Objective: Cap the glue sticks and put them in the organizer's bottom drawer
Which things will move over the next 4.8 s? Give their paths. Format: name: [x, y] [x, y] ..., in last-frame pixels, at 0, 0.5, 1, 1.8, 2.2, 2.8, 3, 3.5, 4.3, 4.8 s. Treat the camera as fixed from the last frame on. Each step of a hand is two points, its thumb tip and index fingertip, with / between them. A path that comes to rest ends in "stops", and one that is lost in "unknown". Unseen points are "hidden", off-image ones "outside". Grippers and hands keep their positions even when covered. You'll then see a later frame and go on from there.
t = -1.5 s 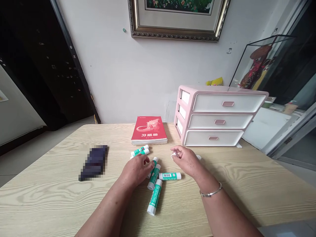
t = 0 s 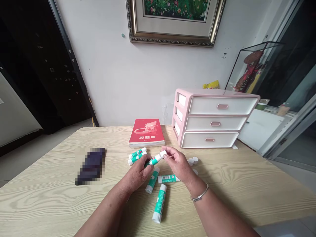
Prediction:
green and white glue stick: [155, 161] [153, 161] [149, 162] [137, 159] [141, 163] [141, 160] stops
green and white glue stick: [130, 187] [130, 187] [130, 187] [130, 187] [130, 187] [130, 187] [127, 186] [134, 174] [150, 168] [152, 168]
small white cap: [163, 154] [159, 157] [152, 158] [147, 160] [145, 161] [145, 158] stops
small white cap: hidden [186, 163] [186, 163] [186, 164] [185, 164] [181, 161] [179, 162] [166, 158] [162, 160] [162, 165]
left hand: [152, 165]/[153, 164] [153, 164]/[156, 163] [151, 155]/[150, 167] [143, 151]/[139, 166] [143, 165]/[138, 167] [139, 168]/[130, 171] [137, 180]/[128, 179] [141, 172]/[136, 174] [157, 165]/[157, 171] [160, 169]/[159, 169]
right hand: [164, 154]/[161, 147] [158, 158]/[156, 151] [156, 164]/[157, 146] [178, 146]/[175, 143] [186, 157]/[185, 155] [181, 163]/[181, 161] [180, 162]/[179, 162] [166, 155]/[163, 151] [158, 164]/[158, 146] [163, 169]/[153, 156]

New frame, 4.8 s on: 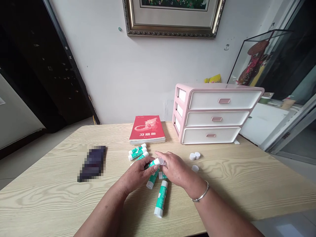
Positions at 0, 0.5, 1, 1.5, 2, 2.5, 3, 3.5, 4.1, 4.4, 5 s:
green and white glue stick: [152, 165] [152, 164] [152, 167] [149, 162] [136, 158] [141, 158] [143, 162] stops
green and white glue stick: [153, 178] [153, 178] [153, 178] [153, 178] [153, 178] [153, 178] [153, 178] [155, 172] [153, 170] [151, 161] [156, 159]
small white cap: [162, 161] [161, 160] [159, 164] [155, 158] [152, 159] [150, 159] [147, 159] [150, 159] stops
small white cap: [195, 169] [195, 169] [195, 169] [195, 169] [195, 169] [195, 169] [195, 169] [184, 160] [179, 157] [165, 154] [162, 154]
left hand: [160, 165]/[160, 165] [158, 166]/[159, 163] [158, 169]/[159, 168] [156, 157]/[148, 169] [139, 151]/[137, 166] [147, 154]/[142, 168] [145, 163]/[141, 165] [155, 172]/[152, 172] [155, 172]/[155, 171] [154, 163]/[154, 164] [155, 162]/[155, 166]
right hand: [163, 165]/[154, 152] [166, 164]/[155, 145] [163, 160]/[156, 145] [162, 160]/[160, 142] [170, 152]/[166, 147] [185, 142]/[182, 140] [190, 158]/[192, 159] [185, 164]/[182, 161] [178, 158]/[174, 155] [165, 154]/[162, 148] [163, 155]/[159, 147]

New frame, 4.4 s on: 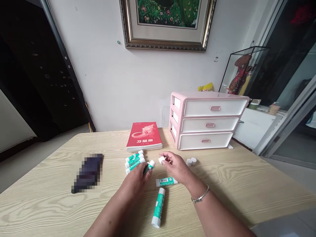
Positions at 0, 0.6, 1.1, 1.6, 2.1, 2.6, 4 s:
green and white glue stick: [148, 168] [153, 166] [150, 167] [140, 167] [136, 170] [144, 173] hidden
green and white glue stick: [167, 181] [167, 181] [167, 181] [167, 181] [167, 181] [167, 181] [153, 162]
small white cap: [161, 159] [158, 160] [153, 163] [151, 166] [150, 168] [149, 169] hidden
small white cap: [189, 162] [189, 162] [189, 162] [189, 162] [189, 162] [189, 162] [167, 154]
left hand: [152, 169]/[151, 171] [152, 169]/[152, 173] [151, 169]/[152, 174] [147, 159]/[142, 177] [140, 161]/[139, 179] [148, 173]/[143, 177] [154, 165]/[153, 168]
right hand: [162, 160]/[159, 154] [160, 161]/[156, 153] [156, 165]/[150, 156] [164, 158]/[161, 151] [176, 148]/[173, 146] [190, 152]/[191, 151] [166, 153]/[166, 149]

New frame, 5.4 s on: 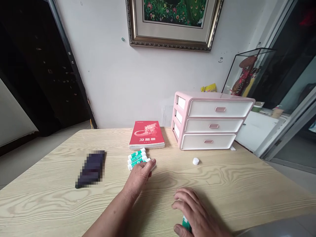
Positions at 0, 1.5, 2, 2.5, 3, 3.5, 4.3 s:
green and white glue stick: [148, 167] [155, 202] stops
green and white glue stick: [187, 223] [167, 198] [149, 187] [155, 179] [155, 181] [155, 184] [143, 194]
small white cap: [196, 161] [196, 161] [191, 162] [163, 166] [162, 172] [159, 178] [144, 184]
left hand: [154, 158]/[149, 174] [166, 211]/[168, 189] [157, 195]/[155, 189] [158, 190]/[159, 185] [158, 194]/[159, 188] [156, 196]/[160, 187] [143, 179]/[147, 204]
right hand: [177, 228]/[174, 206] [177, 186]/[170, 173] [190, 163]/[188, 160] [164, 163]/[160, 156] [165, 172]/[159, 160] [162, 178]/[155, 169] [166, 168]/[160, 170]

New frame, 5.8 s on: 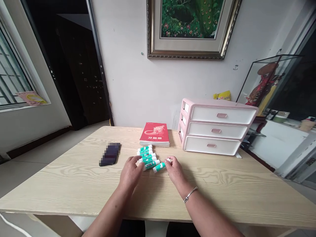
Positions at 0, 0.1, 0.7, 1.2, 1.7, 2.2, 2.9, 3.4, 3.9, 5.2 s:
green and white glue stick: [152, 165] [152, 165] [152, 165] [152, 165] [152, 165] [152, 165] [152, 165] [152, 165] [152, 165] [154, 179]
green and white glue stick: [161, 166] [160, 167] [164, 169] [166, 162] [169, 167] [169, 167] [169, 167] [169, 167] [169, 167] hidden
green and white glue stick: [145, 149] [145, 149] [145, 151] [146, 157] stops
green and white glue stick: [145, 153] [145, 154] [147, 155] [149, 160] stops
small white cap: [157, 162] [157, 162] [157, 162] [157, 162] [157, 162] [157, 162] [157, 162] [157, 162] [157, 162] [163, 170]
white drawer with pink handle: [211, 146] [211, 146] [211, 146] [211, 146] [211, 146] [210, 146] [210, 147] [216, 155] [220, 159] [220, 158]
left hand: [141, 162]/[141, 156] [141, 158]/[140, 152] [147, 156]/[145, 151] [145, 163]/[145, 159] [146, 160]/[145, 157] stops
right hand: [165, 160]/[166, 159] [165, 162]/[165, 158] [164, 163]/[163, 160] [165, 162]/[163, 160] [180, 155]/[179, 154] [208, 145]/[204, 148] [207, 143]/[205, 146] [213, 154]/[213, 157] [211, 159]/[212, 162] [158, 177]/[166, 168]

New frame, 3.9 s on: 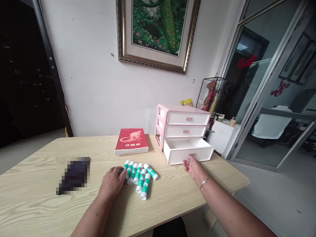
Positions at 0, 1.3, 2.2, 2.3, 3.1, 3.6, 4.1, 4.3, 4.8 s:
green and white glue stick: [138, 173] [138, 173] [138, 173] [138, 173] [138, 173] [138, 173] [138, 173] [139, 171] [147, 169]
green and white glue stick: [146, 186] [145, 186] [166, 151] [173, 143] [174, 144] hidden hidden hidden hidden
small white cap: [148, 176] [148, 176] [164, 148] [171, 140] [171, 144] hidden hidden hidden hidden
right hand: [185, 156]/[185, 158] [141, 185]/[148, 174] [170, 155]/[166, 142] [177, 147]/[172, 136] [177, 150]/[174, 148] [171, 144]/[172, 142] [137, 176]/[142, 169] [137, 177]/[141, 168] [151, 174]/[149, 169]

